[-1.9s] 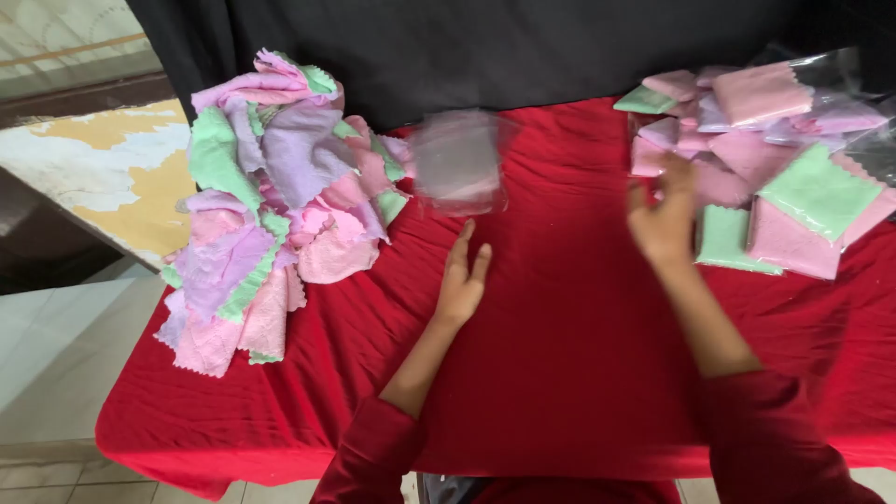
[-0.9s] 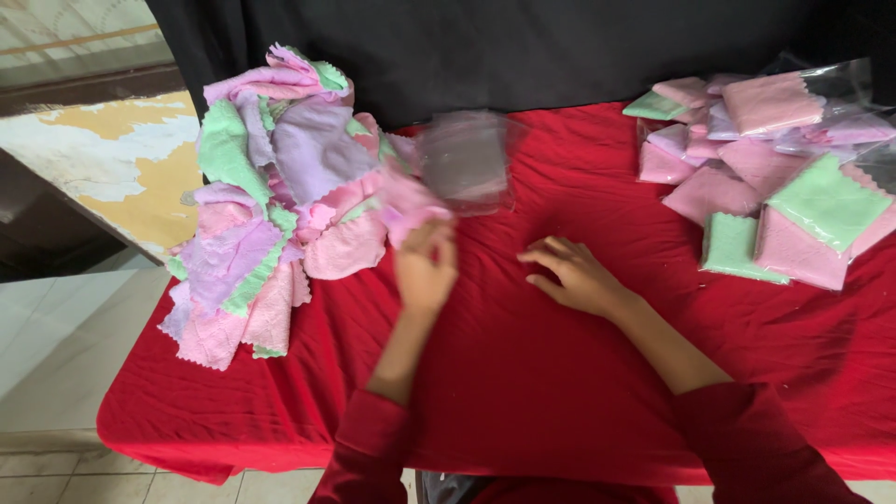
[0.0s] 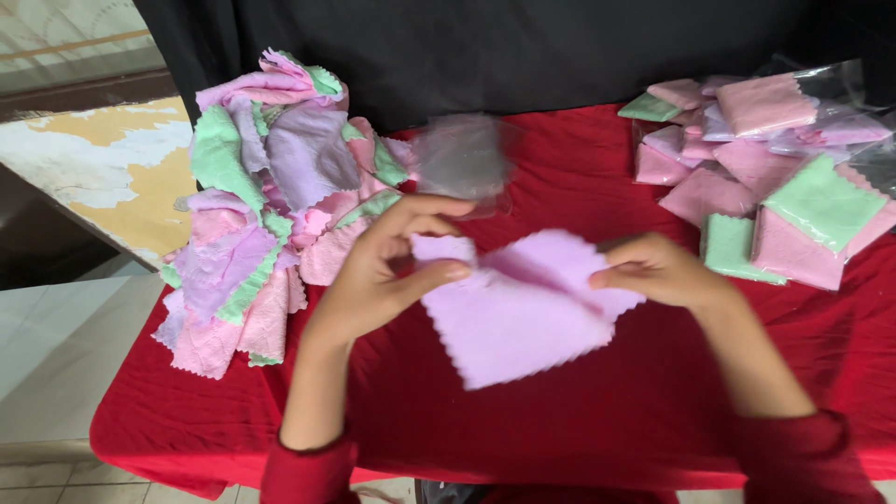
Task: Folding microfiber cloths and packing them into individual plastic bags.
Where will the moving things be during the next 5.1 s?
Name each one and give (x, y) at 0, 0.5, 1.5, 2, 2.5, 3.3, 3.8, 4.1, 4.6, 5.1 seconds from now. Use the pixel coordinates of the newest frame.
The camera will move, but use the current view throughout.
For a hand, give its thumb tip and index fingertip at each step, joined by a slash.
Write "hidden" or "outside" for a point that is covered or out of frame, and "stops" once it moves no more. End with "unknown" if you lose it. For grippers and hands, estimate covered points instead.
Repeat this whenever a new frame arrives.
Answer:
pink and lilac microfiber cloth: (525, 308) (538, 288) (539, 284) (541, 285) (535, 288) (566, 283) (564, 287) (565, 288) (567, 288) (538, 276)
left hand: (467, 273)/(465, 202) (428, 232)/(424, 200) (447, 242)/(441, 229) (542, 286)/(519, 249) (472, 284)/(452, 251) (535, 288)/(523, 288) (533, 275)/(524, 243) (551, 309)/(528, 250) (558, 317)/(547, 261) (514, 258)/(514, 257)
right hand: (601, 282)/(608, 287) (668, 268)/(656, 241) (603, 236)/(602, 226) (527, 298)/(526, 255) (583, 275)/(598, 240) (552, 257)/(529, 266) (544, 282)/(532, 263) (560, 274)/(549, 246) (636, 320)/(642, 310) (514, 311)/(503, 309)

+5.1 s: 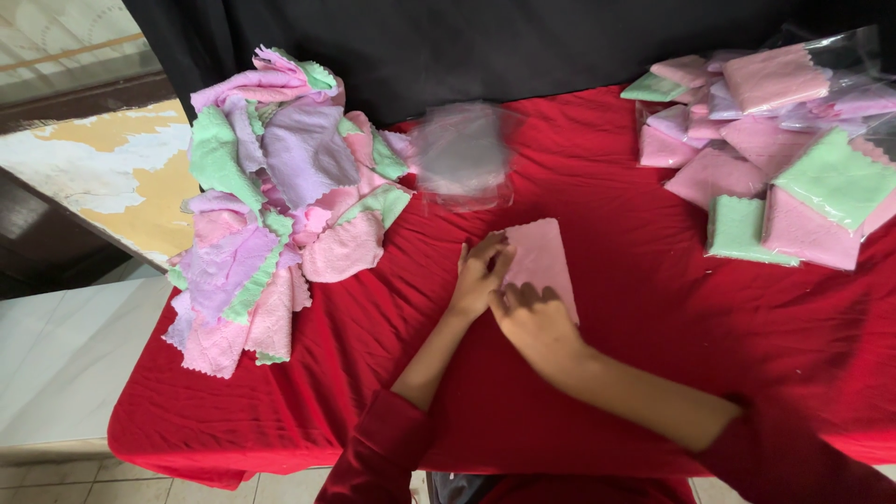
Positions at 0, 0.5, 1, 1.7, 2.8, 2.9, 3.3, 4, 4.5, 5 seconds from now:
pink and lilac microfiber cloth: (536, 266) (529, 268) (529, 278) (531, 279) (522, 326) (520, 327) (520, 303) (509, 305) (515, 303) (522, 300)
left hand: (514, 248)/(515, 247) (497, 258)/(491, 242) (516, 269)/(508, 234) (521, 316)/(530, 305) (502, 369)/(504, 351) (507, 408)/(514, 331) (494, 285)/(496, 289) (493, 277)/(490, 284) (542, 298)/(520, 260) (512, 297)/(483, 266)
right hand: (515, 302)/(504, 299) (506, 305)/(497, 288) (517, 271)/(528, 232) (553, 350)/(555, 296) (547, 360)/(527, 346) (546, 351)/(522, 338) (532, 290)/(528, 295) (515, 318)/(496, 277) (506, 320)/(495, 282) (526, 313)/(535, 260)

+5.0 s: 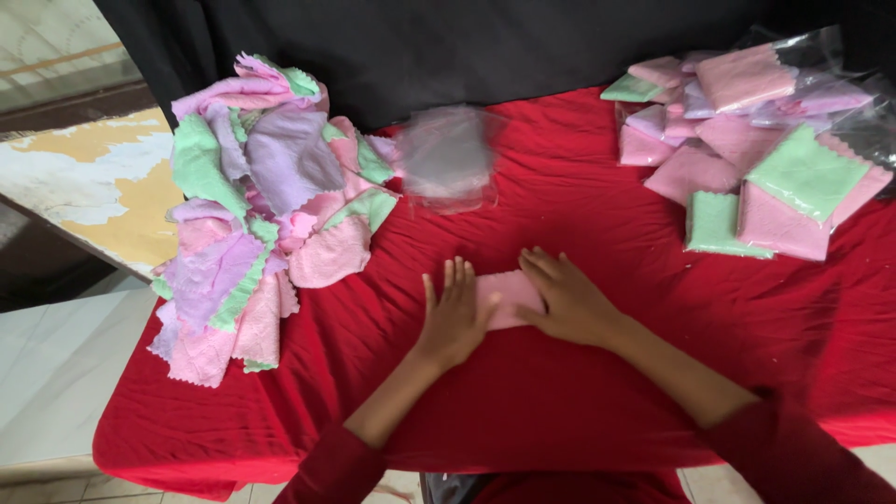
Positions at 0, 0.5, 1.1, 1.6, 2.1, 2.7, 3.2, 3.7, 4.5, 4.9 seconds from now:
pink and lilac microfiber cloth: (508, 300) (520, 283) (531, 272) (531, 272) (531, 272) (531, 272) (531, 272) (531, 272) (541, 280) (578, 184)
clear plastic bag: hidden (448, 159) (450, 164) (538, 232) (502, 238) (468, 241) (472, 243) (498, 278) (510, 309) (514, 303)
left hand: (500, 297)/(471, 267) (460, 213)/(453, 181) (468, 215)/(475, 206) (534, 292)/(533, 286) (493, 260)/(480, 209) (458, 231)/(468, 219) (398, 233)/(487, 230) (493, 257)/(491, 257) (511, 293)/(520, 274) (513, 291)/(521, 271)
right hand: (514, 313)/(521, 260) (538, 272)/(539, 244) (567, 229)/(577, 209) (550, 209)/(558, 180) (518, 222)/(524, 205) (523, 220)/(526, 187) (521, 237)/(509, 233) (498, 280)/(478, 266) (535, 279)/(538, 246) (584, 184)/(620, 133)

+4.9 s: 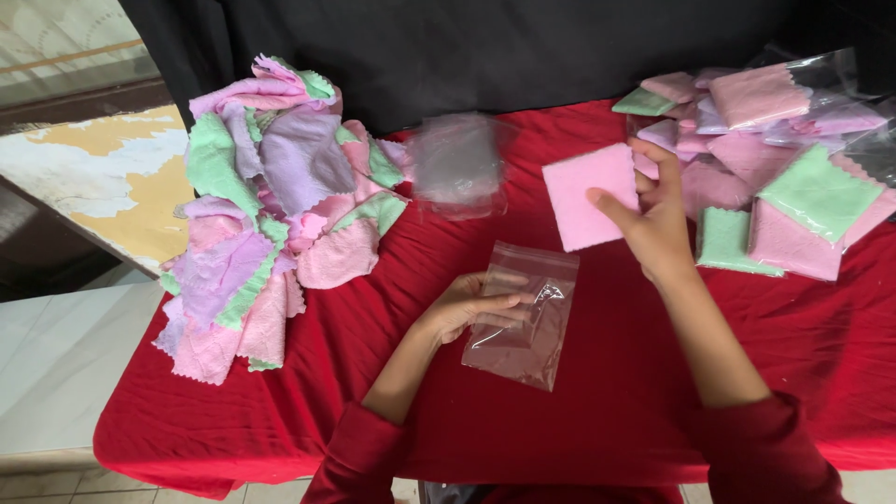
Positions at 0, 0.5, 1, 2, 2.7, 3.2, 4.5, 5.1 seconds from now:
pink and lilac microfiber cloth: (591, 197) (544, 230) (538, 240) (535, 245) (551, 272) (550, 281) (534, 272) (529, 277)
clear plastic bag: (522, 315) (526, 318) (529, 322) (510, 316) (504, 318) (505, 314) (513, 307) (514, 303)
left hand: (522, 303)/(530, 282) (525, 302)/(534, 279) (525, 307)/(532, 284) (509, 278)/(515, 260) (503, 269)/(519, 257) (504, 269)/(517, 254) (515, 282)/(526, 271) (513, 277)/(519, 259)
right hand: (596, 198)/(635, 148) (542, 233)/(594, 163) (534, 245)/(575, 177) (537, 254)/(560, 185) (539, 263)/(543, 236) (537, 267)/(523, 247) (538, 268)/(531, 214) (526, 262)/(529, 243)

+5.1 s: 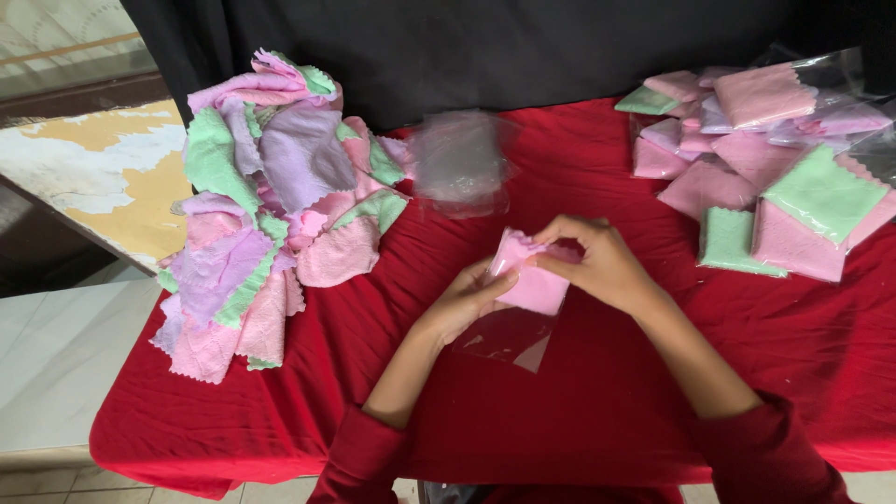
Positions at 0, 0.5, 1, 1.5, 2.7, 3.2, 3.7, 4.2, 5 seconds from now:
pink and lilac microfiber cloth: (532, 276) (524, 293) (525, 310) (510, 311) (511, 284) (520, 284) (517, 291) (511, 284) (734, 129)
clear plastic bag: (517, 302) (519, 300) (522, 304) (513, 295) (511, 266) (517, 271) (515, 270) (512, 271) (746, 110)
left hand: (515, 276)/(521, 258) (515, 274)/(521, 251) (525, 281)/(531, 253) (508, 256)/(522, 228) (490, 251)/(488, 249) (478, 245)/(448, 226) (539, 295)/(512, 255) (476, 244)/(478, 237) (464, 253)/(466, 240)
right hand: (529, 261)/(532, 242) (525, 272)/(527, 261) (541, 289)/(536, 280) (533, 271)/(524, 272) (538, 250)/(535, 243) (545, 235)/(565, 200) (509, 286)/(516, 250) (524, 277)/(518, 241) (781, 152)/(778, 150)

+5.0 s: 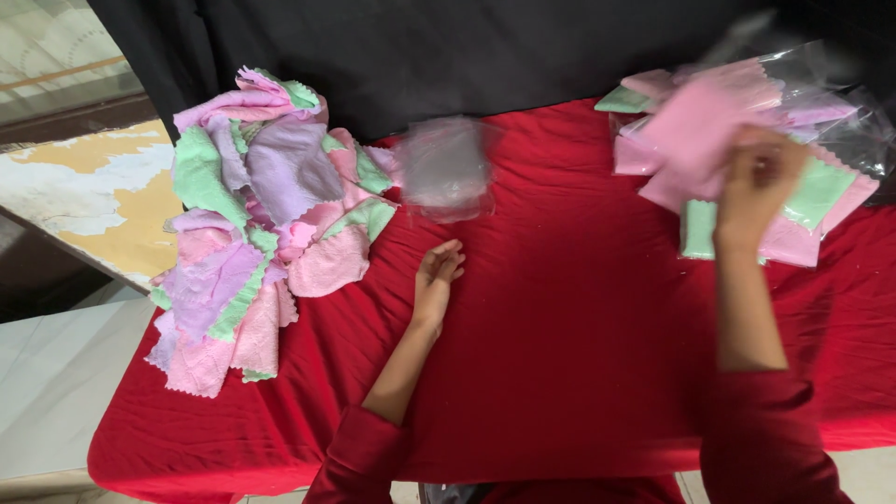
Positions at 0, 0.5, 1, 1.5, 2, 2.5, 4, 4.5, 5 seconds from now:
pink and lilac microfiber cloth: (696, 123) (745, 137) (671, 223) stops
clear plastic bag: (707, 105) (761, 123) (679, 215) stops
pink and green microfiber cloth: (330, 260) (330, 260) (331, 260) (342, 253) (480, 268) (372, 301) (522, 294) stops
left hand: (453, 256)/(454, 243) (459, 259)/(460, 244) (357, 253)/(340, 236) (323, 248)/(328, 245) (477, 263)/(484, 250) (320, 227)/(288, 176) (518, 286)/(490, 254) (458, 294)/(435, 265) (423, 319)/(420, 320)
right hand: (752, 143)/(749, 141) (737, 171)/(776, 145) (721, 190)/(735, 179) (669, 178)/(669, 186) (472, 300)/(450, 221) (398, 214)/(421, 199) (512, 294)/(509, 257) (572, 290)/(586, 250) (574, 270)/(567, 246)

